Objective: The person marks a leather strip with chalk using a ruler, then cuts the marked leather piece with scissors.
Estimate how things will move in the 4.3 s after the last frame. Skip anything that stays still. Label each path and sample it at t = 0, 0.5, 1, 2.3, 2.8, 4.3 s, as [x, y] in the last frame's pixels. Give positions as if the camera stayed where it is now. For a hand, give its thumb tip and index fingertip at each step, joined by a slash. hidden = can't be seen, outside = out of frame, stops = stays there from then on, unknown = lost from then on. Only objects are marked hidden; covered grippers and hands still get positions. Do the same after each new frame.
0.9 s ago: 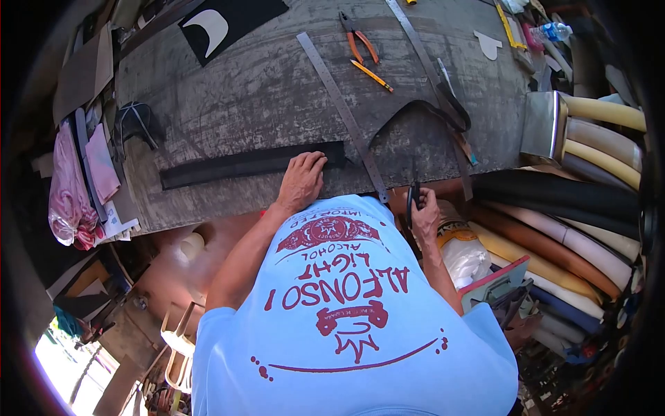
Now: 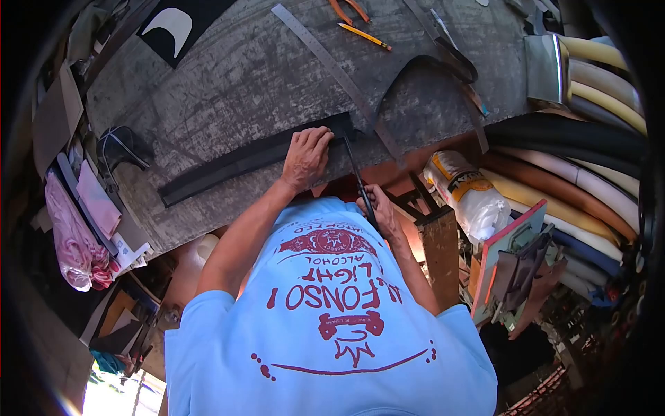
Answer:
black scissors: [359, 181] [356, 176] [357, 178] [357, 178] [359, 178] [436, 108]
right hand: [356, 201]/[360, 195] [348, 192]/[356, 185] [348, 191]/[355, 186] [346, 189]/[356, 186] [347, 189]/[358, 186] [438, 73]/[444, 59]

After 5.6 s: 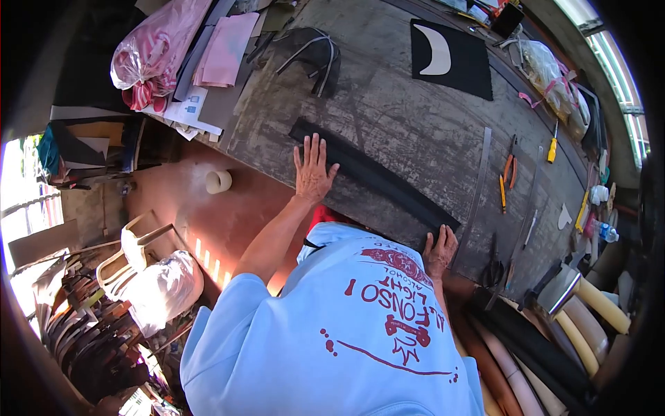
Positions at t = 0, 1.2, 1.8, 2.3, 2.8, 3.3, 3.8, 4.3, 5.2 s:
wide black leather strip: [379, 178] [373, 174] [370, 172] [364, 169] [366, 168] stops
left hand: [337, 167]/[325, 140] [299, 167]/[300, 138] [299, 158]/[298, 136] [308, 152]/[314, 142] [309, 148]/[314, 138] [311, 136]/[321, 121] [313, 138]/[317, 132] stops
right hand: [431, 235]/[443, 226] [428, 234]/[440, 222] [427, 229]/[440, 219] [326, 162]/[329, 152] [336, 151]/[342, 138] stops

